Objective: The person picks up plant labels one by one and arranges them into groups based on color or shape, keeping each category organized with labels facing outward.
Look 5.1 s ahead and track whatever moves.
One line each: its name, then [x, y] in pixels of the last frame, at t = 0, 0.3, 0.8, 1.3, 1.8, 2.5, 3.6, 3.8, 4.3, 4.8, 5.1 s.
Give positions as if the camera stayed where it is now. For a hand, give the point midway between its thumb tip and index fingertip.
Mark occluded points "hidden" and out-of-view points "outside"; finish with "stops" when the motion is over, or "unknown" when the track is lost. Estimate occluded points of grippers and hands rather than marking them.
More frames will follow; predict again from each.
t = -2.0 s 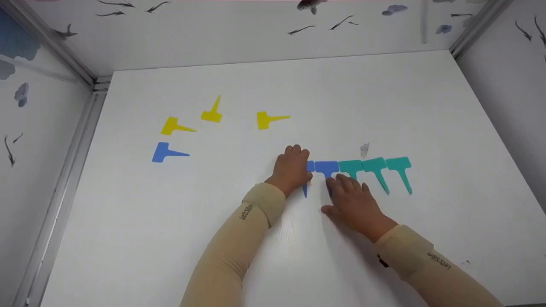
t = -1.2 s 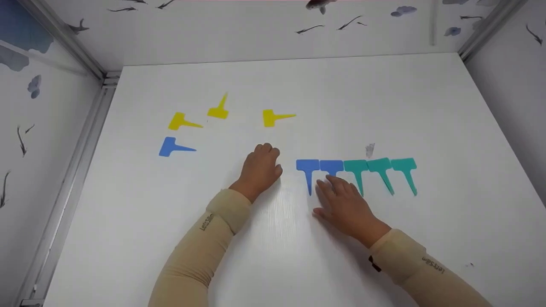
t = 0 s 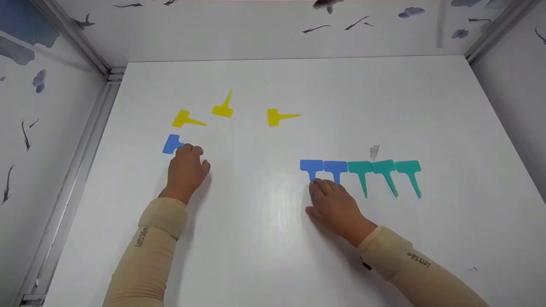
blue T-shaped plant label: [176, 144] [176, 144] [176, 144] [178, 144] [177, 144] [179, 145] [182, 147] [182, 146] [185, 148] [199, 146] [207, 150]
left hand: [209, 158] [194, 155] [181, 152] [178, 149] [176, 149] [177, 148] [179, 146] [179, 146] [182, 146] [197, 145] [206, 148]

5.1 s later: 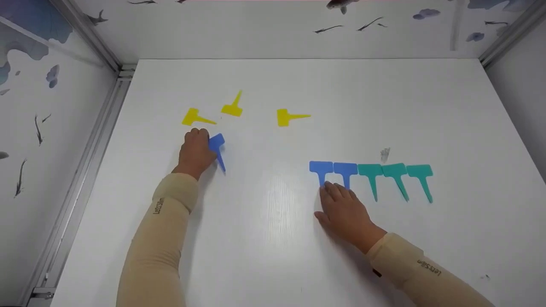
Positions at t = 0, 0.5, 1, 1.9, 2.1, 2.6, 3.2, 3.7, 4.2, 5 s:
blue T-shaped plant label: [217, 148] [229, 154] [248, 159] [272, 164] [276, 166] [285, 167] [289, 171] [292, 173] stops
left hand: [216, 147] [228, 151] [248, 154] [271, 160] [275, 162] [283, 163] [288, 166] [290, 169] [292, 168] [295, 167]

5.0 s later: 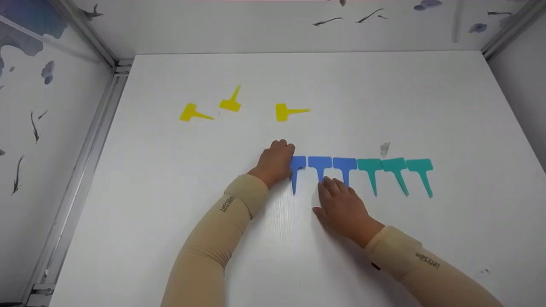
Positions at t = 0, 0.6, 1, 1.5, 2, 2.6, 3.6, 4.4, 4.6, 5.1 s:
left hand: [294, 162] [294, 162] [294, 160] [296, 158] [296, 159] [296, 160] [291, 162] [287, 156] [283, 153] [277, 146]
right hand: [321, 196] [321, 196] [321, 197] [321, 197] [321, 197] [321, 197] [322, 197] [306, 199] stops

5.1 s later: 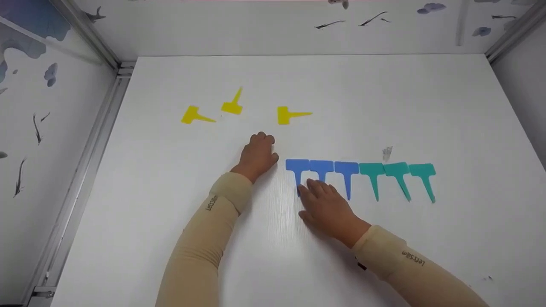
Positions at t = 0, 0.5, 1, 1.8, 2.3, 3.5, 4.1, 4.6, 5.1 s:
yellow T-shaped plant label: [290, 115] [290, 115] [290, 115] [289, 114] [290, 114] [277, 124] [266, 128] [265, 130] [262, 130]
left hand: [279, 149] [277, 140] [281, 128] [288, 120] [292, 118] [276, 121] [264, 125] stops

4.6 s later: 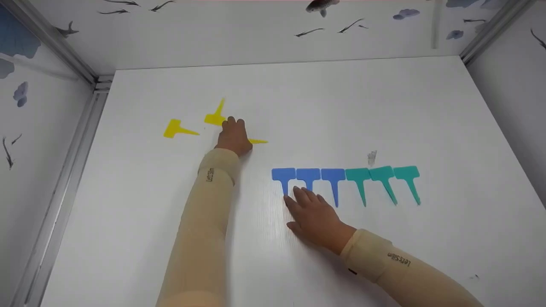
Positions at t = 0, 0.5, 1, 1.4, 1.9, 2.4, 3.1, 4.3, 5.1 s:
yellow T-shaped plant label: [250, 141] [247, 141] [244, 142] [244, 149] [245, 160] [246, 168] [247, 179] [248, 190] [247, 181]
left hand: [249, 137] [247, 136] [246, 139] [247, 146] [248, 155] [249, 162] [252, 171] [255, 180] [253, 173]

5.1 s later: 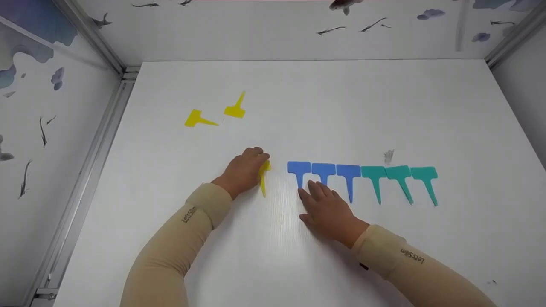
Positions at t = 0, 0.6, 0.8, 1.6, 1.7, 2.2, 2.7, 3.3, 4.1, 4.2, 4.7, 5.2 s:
yellow T-shaped plant label: [263, 172] [264, 169] [264, 170] [265, 168] [265, 168] [267, 168] [269, 168] [275, 168] [281, 169] stops
left hand: [269, 165] [268, 166] [268, 166] [269, 167] [269, 166] [270, 165] [274, 165] [280, 163] [285, 164] stops

